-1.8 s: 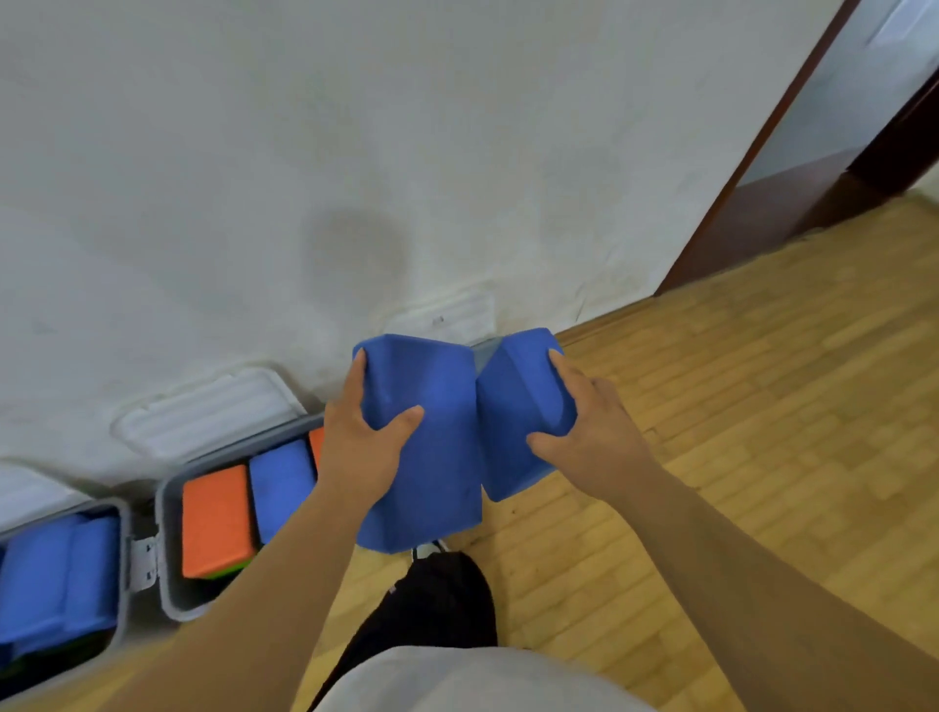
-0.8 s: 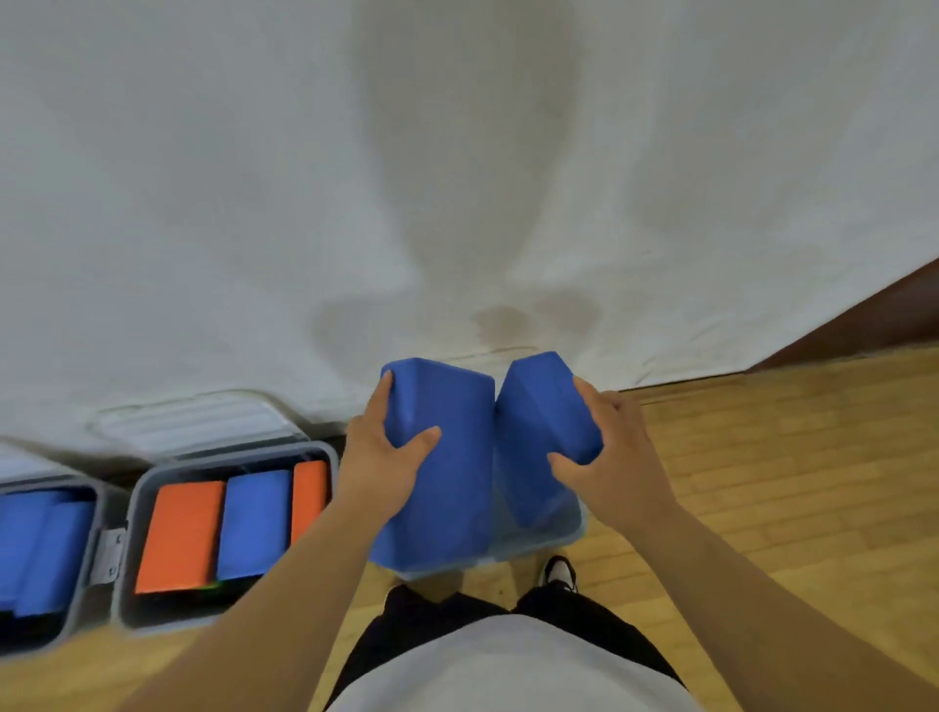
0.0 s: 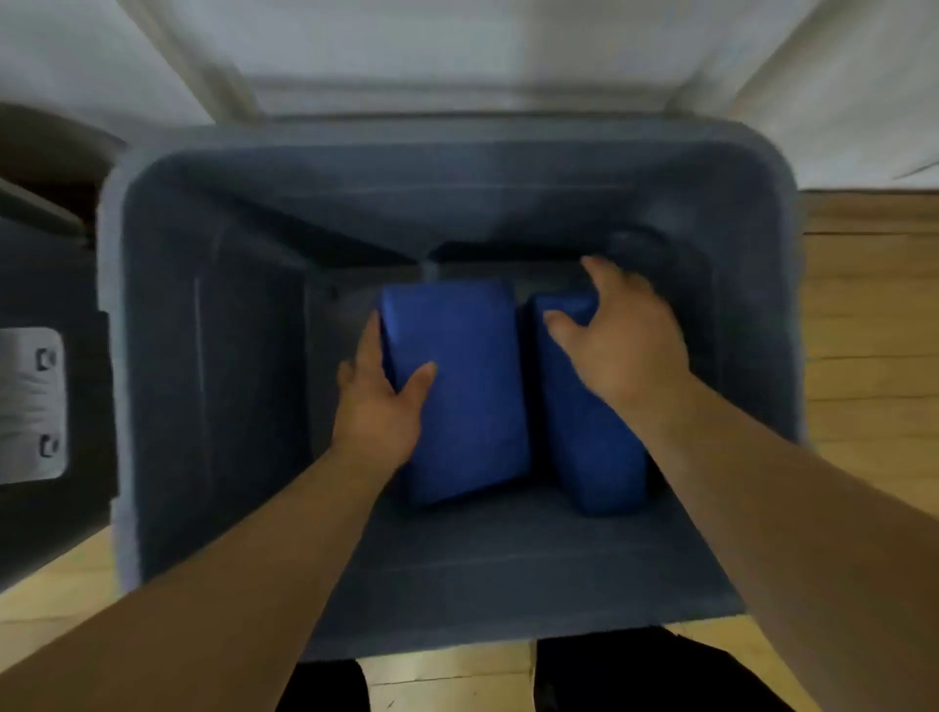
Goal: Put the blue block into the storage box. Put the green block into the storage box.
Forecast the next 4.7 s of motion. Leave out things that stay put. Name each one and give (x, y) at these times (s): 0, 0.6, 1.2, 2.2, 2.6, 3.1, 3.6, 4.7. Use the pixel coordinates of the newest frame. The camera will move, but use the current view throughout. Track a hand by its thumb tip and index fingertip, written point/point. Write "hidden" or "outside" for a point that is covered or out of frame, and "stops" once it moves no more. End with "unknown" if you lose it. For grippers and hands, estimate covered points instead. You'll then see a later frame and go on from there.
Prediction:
blue foam block: (458, 386) (518, 375) (521, 374) (521, 374) (521, 374) hidden hidden hidden
blue foam block: (590, 404) (624, 366) (648, 393) (648, 393) (648, 393) hidden hidden hidden
left hand: (428, 359)/(373, 308) (498, 408)/(446, 331) (391, 629)/(297, 429) unknown
right hand: (550, 311)/(593, 251) (592, 379)/(638, 309) (678, 603)/(763, 406) unknown

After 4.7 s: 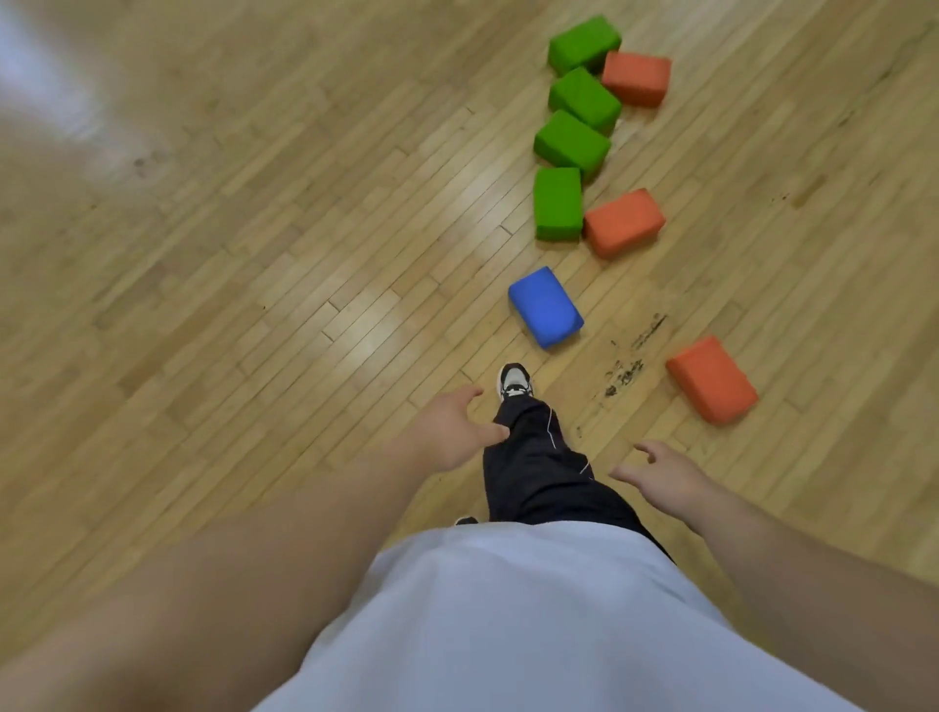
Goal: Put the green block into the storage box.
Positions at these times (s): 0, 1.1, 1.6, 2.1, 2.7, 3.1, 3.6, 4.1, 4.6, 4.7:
green foam block with creases: (584, 100) (584, 100) (584, 100) (584, 100) (586, 94) (602, 76) (618, 31) outside outside outside
green foam block: (571, 144) (571, 144) (571, 144) (571, 144) (571, 144) (568, 145) (581, 98) outside outside outside
left hand: (506, 427)/(479, 385) outside outside outside (576, 79)/(581, 57) (596, 75)/(616, 45) (617, 26)/(645, 0) outside outside outside
right hand: (605, 466)/(633, 443) (514, 23)/(543, 48) outside/(597, 0) (606, 18)/(626, 42) (595, 105)/(622, 120) (570, 144)/(605, 164) (587, 96)/(616, 117) outside outside outside

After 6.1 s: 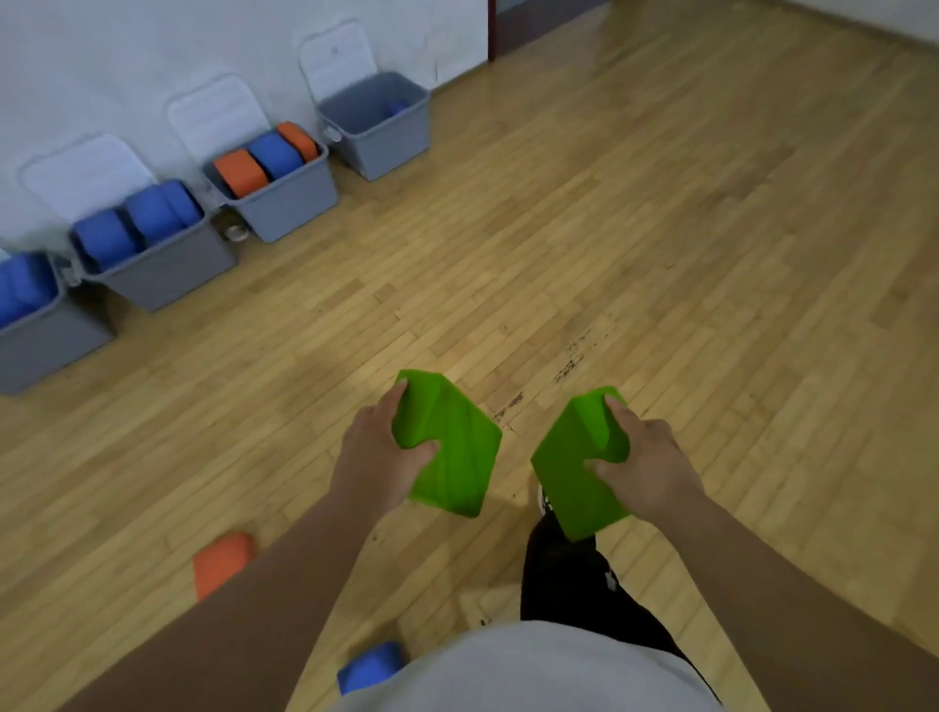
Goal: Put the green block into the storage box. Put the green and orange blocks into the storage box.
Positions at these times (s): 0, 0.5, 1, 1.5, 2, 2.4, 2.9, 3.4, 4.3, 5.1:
green foam block with creases: (448, 443) (434, 245) (374, 124) (366, 37) outside outside (351, 91) (369, 153) (361, 142) (361, 142)
green foam block: (584, 462) (529, 217) (454, 109) (434, 47) outside outside (381, 83) (391, 135) stops
left hand: (438, 440)/(397, 378) (427, 248)/(385, 217) (368, 125)/(338, 107) (362, 40)/(336, 24) outside outside (348, 89)/(342, 85) (361, 146)/(359, 147) (356, 103)/(345, 108) (345, 15)/(333, 37)
right hand: (588, 457)/(614, 391) (531, 213)/(540, 165) (455, 102)/(462, 68) (433, 37)/(439, 14) outside outside (376, 69)/(367, 65) (380, 124)/(365, 120) (376, 95)/(376, 91) (362, 6)/(357, 14)

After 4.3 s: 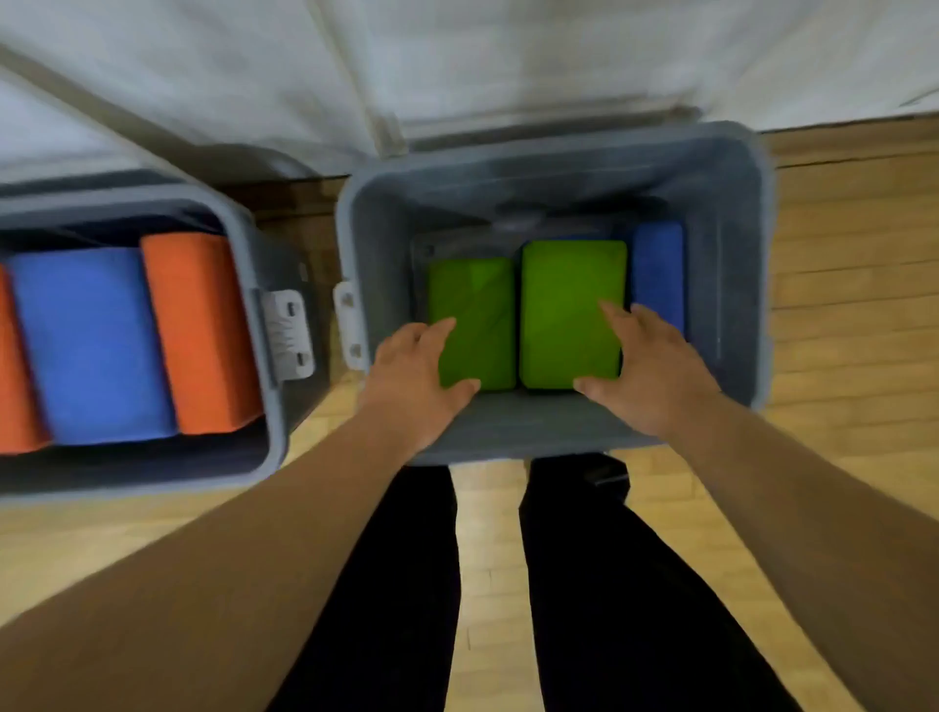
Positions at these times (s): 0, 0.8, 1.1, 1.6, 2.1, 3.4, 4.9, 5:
left hand: (474, 376)/(442, 313) outside outside outside outside outside outside outside
right hand: (572, 380)/(606, 297) outside outside outside outside outside outside outside

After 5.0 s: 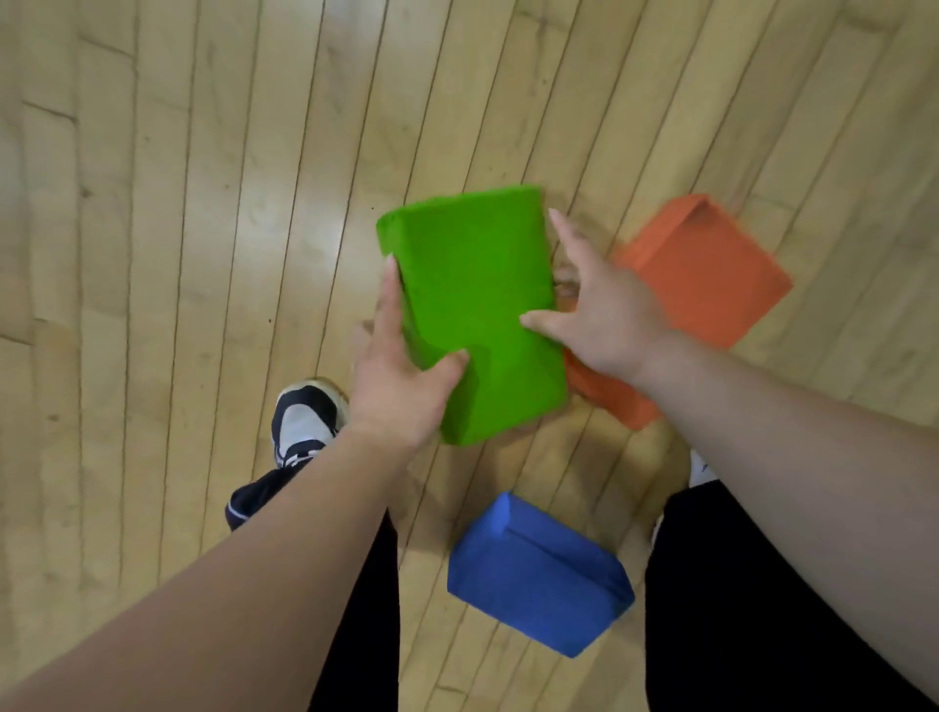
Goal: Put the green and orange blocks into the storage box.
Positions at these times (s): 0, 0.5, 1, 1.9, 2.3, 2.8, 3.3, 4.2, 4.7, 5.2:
green foam block with chipped corner: (474, 313) (533, 290) hidden hidden hidden hidden hidden outside outside outside
orange foam block: (697, 294) (677, 322) outside hidden hidden hidden hidden outside outside outside
left hand: (467, 345)/(386, 251) (537, 296)/(503, 198) unknown
right hand: (521, 320)/(554, 211) (657, 294)/(705, 176) outside unknown

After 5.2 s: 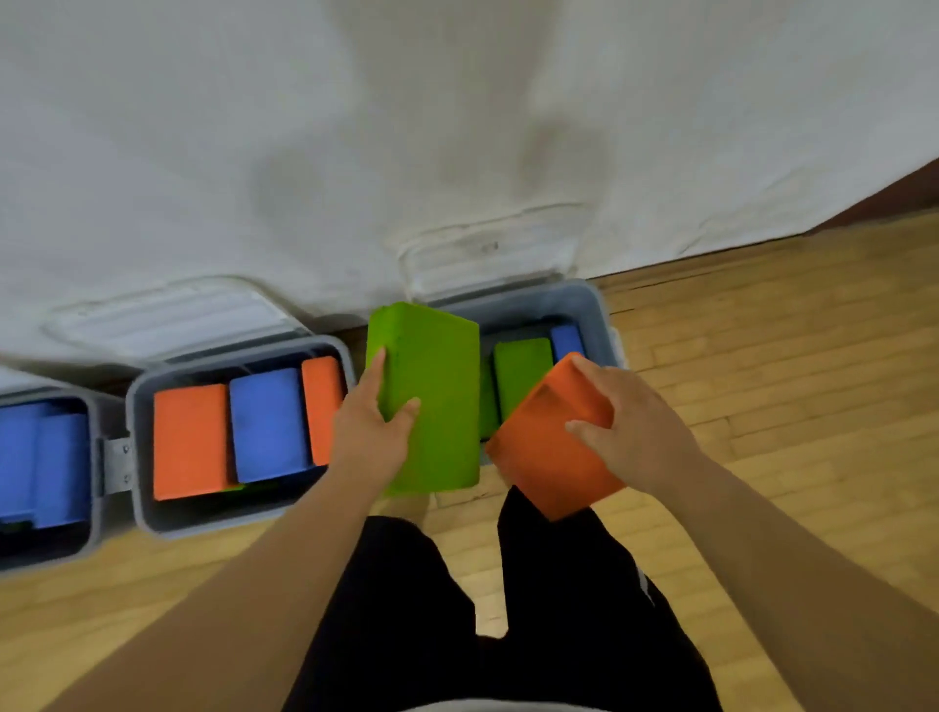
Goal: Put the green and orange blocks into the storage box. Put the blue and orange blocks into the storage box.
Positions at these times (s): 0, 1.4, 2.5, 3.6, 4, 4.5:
green foam block with chipped corner: (425, 398) (450, 386) (450, 386) hidden hidden hidden
orange foam block: (558, 437) (506, 363) (517, 366) hidden hidden hidden
left hand: (418, 394)/(380, 341) (493, 362)/(466, 345) (431, 434)/(390, 394) outside outside outside
right hand: (568, 421)/(579, 354) (517, 369)/(526, 326) (518, 410)/(531, 355) outside outside outside

